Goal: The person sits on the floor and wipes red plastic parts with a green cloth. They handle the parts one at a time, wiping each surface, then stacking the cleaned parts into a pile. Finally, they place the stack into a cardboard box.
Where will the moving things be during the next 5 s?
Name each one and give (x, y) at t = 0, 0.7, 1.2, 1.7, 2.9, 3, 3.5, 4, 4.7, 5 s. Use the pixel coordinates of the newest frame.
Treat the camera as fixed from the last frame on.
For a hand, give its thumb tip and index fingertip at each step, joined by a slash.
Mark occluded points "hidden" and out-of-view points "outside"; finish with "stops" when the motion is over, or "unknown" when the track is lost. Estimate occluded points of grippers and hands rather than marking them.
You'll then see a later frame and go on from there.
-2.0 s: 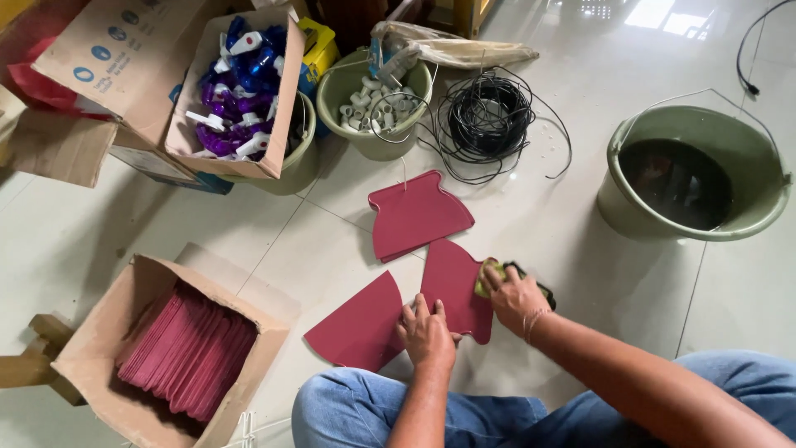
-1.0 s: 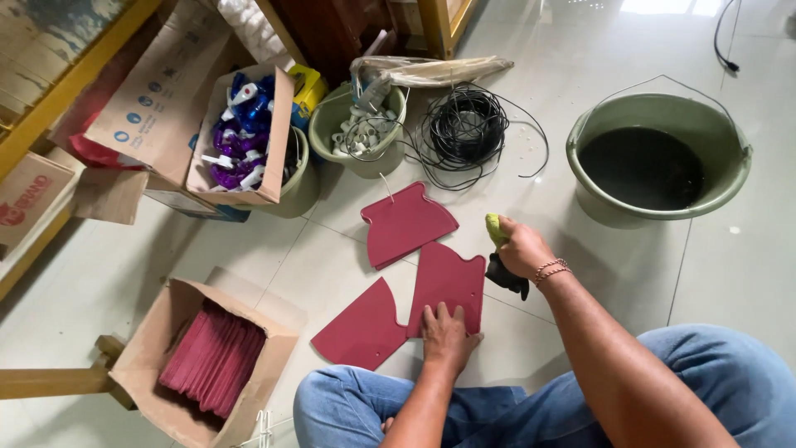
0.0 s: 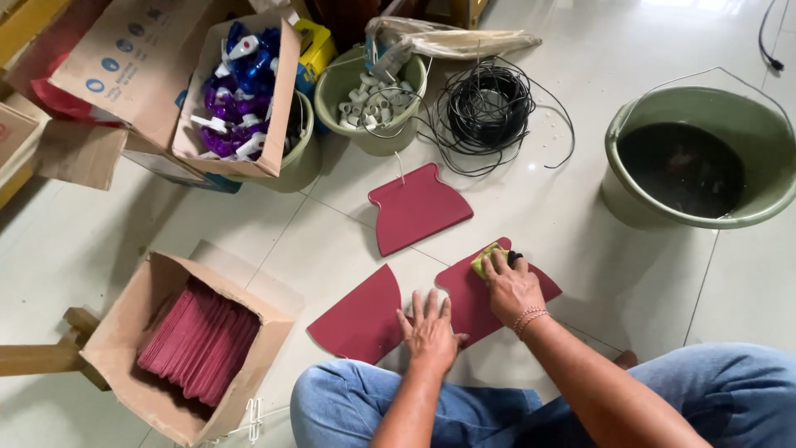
green cloth with black trim: (493, 261) (471, 270) (449, 280) (442, 283) (471, 263) (469, 278) (475, 272) (486, 261) (483, 293) (517, 266)
left hand: (467, 335)/(447, 298) (455, 321)/(459, 304) (450, 329)/(448, 316) (450, 333)/(452, 321) (461, 335)/(455, 303) (455, 333)/(455, 304) (448, 330)/(455, 303) (458, 335)/(455, 302) (446, 330)/(455, 302) (468, 337)/(456, 302)
right hand: (501, 288)/(485, 261) (480, 296)/(466, 268) (448, 308)/(442, 286) (447, 302)/(436, 281) (484, 289)/(468, 259) (486, 312)/(462, 277) (487, 305)/(469, 265) (501, 300)/(482, 254) (473, 316)/(482, 288) (513, 292)/(517, 257)

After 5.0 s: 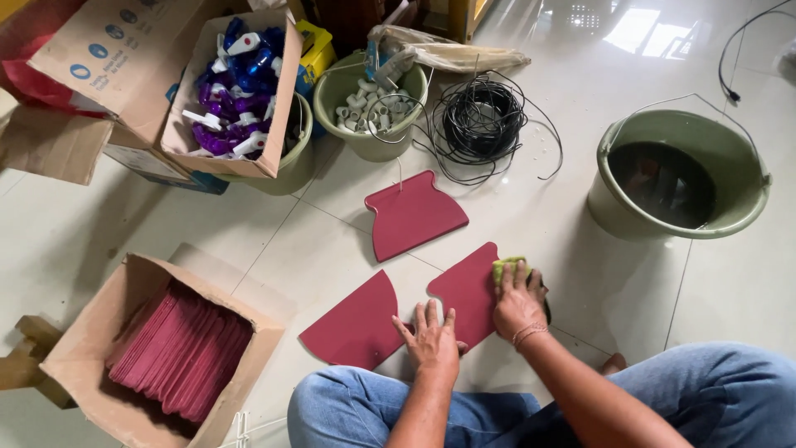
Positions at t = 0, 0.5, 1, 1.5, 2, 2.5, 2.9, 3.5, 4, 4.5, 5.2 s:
green cloth with black trim: (511, 274) (520, 260) (502, 264) (463, 308) (464, 330) (481, 294) (534, 247) (546, 266) stops
flat red plastic scraper: (476, 292) (475, 293) (466, 286) (471, 280) (472, 286) (466, 285) (468, 285) (462, 281) (461, 286) (464, 282) (458, 300)
left hand: (465, 344)/(452, 309) (468, 345)/(453, 308) (462, 316)/(457, 293) (425, 319)/(439, 299) (431, 319)/(439, 299) (448, 309)/(437, 299) (441, 306)/(432, 304) (444, 307)/(416, 287) (432, 300)/(431, 287) (439, 299)/(438, 286) (438, 290)/(433, 283)
right hand: (506, 299)/(509, 264) (507, 276)/(516, 252) (499, 256)/(499, 234) (464, 336)/(442, 317) (485, 355)/(444, 342) (500, 320)/(465, 294) (532, 269)/(527, 238) (493, 259)/(509, 258) (469, 275)/(487, 240) (463, 270)/(496, 245) (461, 281)/(468, 251)

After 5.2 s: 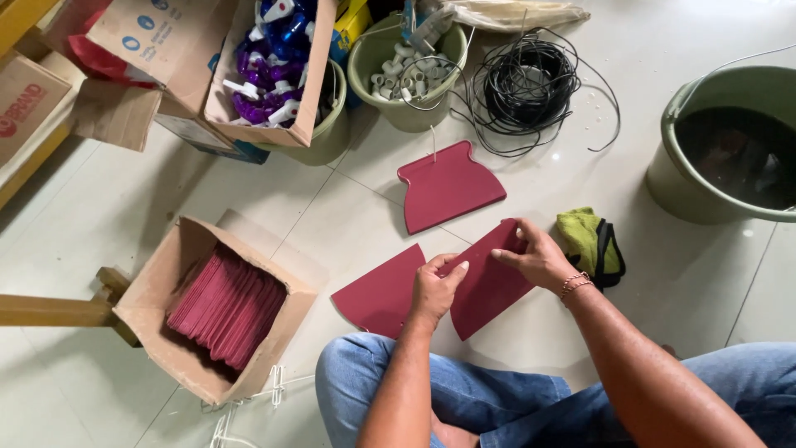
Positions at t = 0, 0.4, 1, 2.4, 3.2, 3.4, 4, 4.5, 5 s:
flat red plastic scraper: (488, 276) (488, 276) (483, 213) (457, 131) (438, 142) (433, 158) (437, 174) (435, 188) (443, 187)
left hand: (466, 265)/(462, 258) (467, 267)/(462, 260) (435, 226)/(433, 221) (445, 144)/(439, 143) (436, 155)/(441, 132) (408, 148)/(436, 134) (428, 166)/(436, 147) (392, 180)/(384, 178) (414, 215)/(405, 216)
right hand: (491, 257)/(502, 227) (489, 257)/(500, 227) (477, 238)/(475, 221) (490, 151)/(482, 143) (474, 139)/(454, 135) (488, 152)/(448, 148) (488, 166)/(450, 162) (463, 212)/(460, 169) (474, 199)/(486, 168)

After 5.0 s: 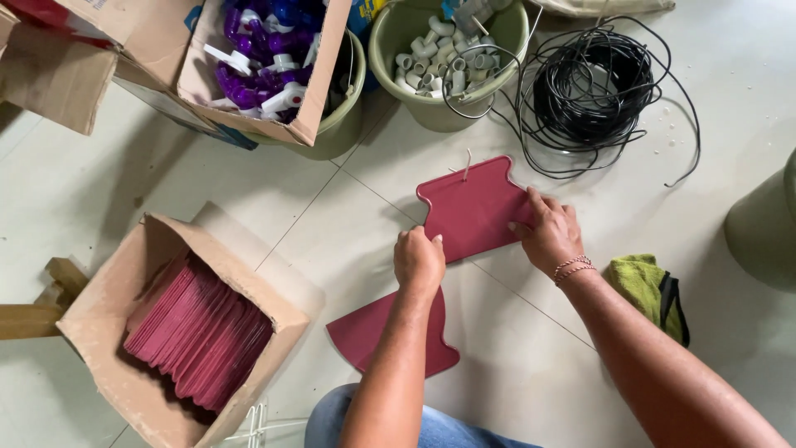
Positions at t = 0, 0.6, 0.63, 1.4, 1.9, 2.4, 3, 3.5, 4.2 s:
green cloth with black trim: (647, 296) (622, 319) (618, 316) (618, 318) (562, 318) (545, 325) (549, 361) (589, 331) (522, 387)
flat red plastic scraper: (388, 333) (417, 343) (418, 342) (538, 340) (529, 340) (524, 338) (533, 340) (536, 343) (537, 332)
left hand: (435, 238)/(423, 235) (414, 339)/(389, 293) (416, 338)/(393, 295) (512, 371)/(477, 320) (513, 382)/(481, 319) (508, 378)/(479, 316) (508, 377)/(479, 314) (509, 380)/(480, 315) (507, 374)/(479, 313)
right hand: (511, 227)/(529, 190) (605, 304)/(613, 289) (605, 306)/(611, 288) (626, 295)/(617, 261) (566, 338)/(554, 304) (561, 354)/(544, 327) (567, 379)/(560, 360) (597, 345)/(589, 330) (536, 398)/(527, 397)

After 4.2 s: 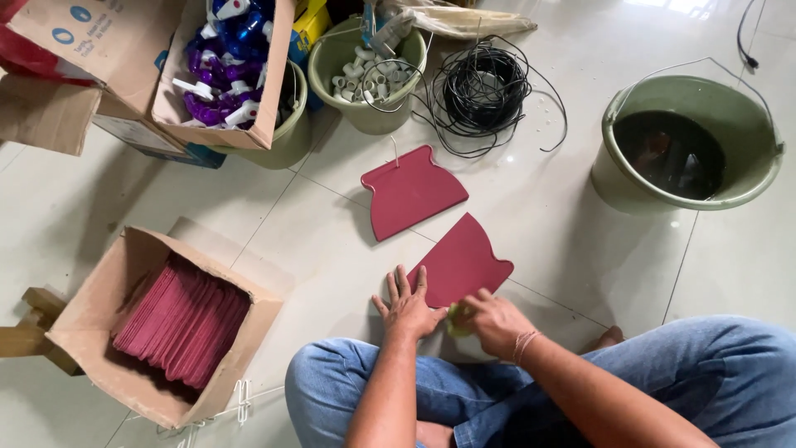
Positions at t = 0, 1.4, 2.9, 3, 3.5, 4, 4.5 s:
green cloth with black trim: (461, 319) (490, 270) (517, 241) (517, 247) (520, 251) (531, 246) (529, 248)
flat red plastic scraper: (459, 264) (455, 269) (463, 282) stops
right hand: (476, 329)/(469, 330) (485, 276)/(488, 264) (500, 273)/(491, 271) (493, 278)/(485, 273) (490, 283)/(486, 276) (499, 274)/(495, 268) (495, 280)/(490, 274)

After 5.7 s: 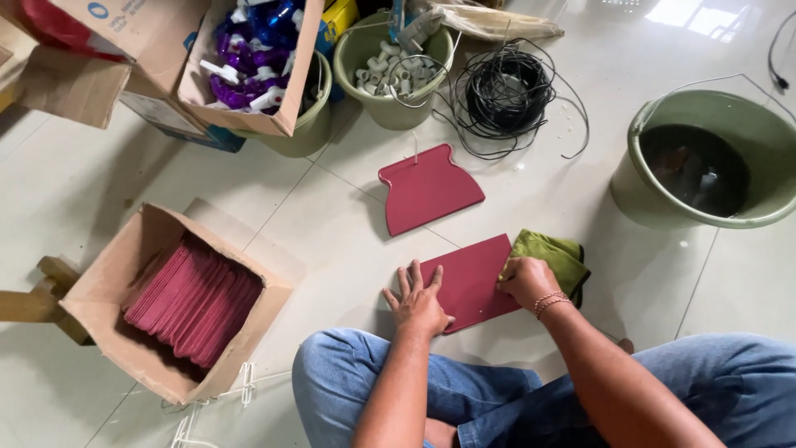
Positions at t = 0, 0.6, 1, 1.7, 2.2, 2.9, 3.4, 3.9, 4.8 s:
green cloth with black trim: (550, 261) (549, 259) (549, 260) (549, 262) (553, 266) (551, 265) (506, 279) (498, 277) (502, 262)
left hand: (453, 319)/(439, 266) (455, 319)/(438, 267) (455, 318)/(440, 265) (453, 319)/(439, 266) (456, 319)/(441, 267) (454, 320)/(439, 267) (441, 311)/(438, 267) (451, 320)/(440, 267) (439, 315)/(421, 257)
right hand: (498, 287)/(498, 279) (502, 285)/(503, 277) (500, 286)/(502, 278) (498, 288)/(502, 279) (499, 289)/(505, 281) (496, 289)/(501, 281) (456, 316)/(456, 310) (464, 300)/(460, 266) (468, 276)/(473, 241)

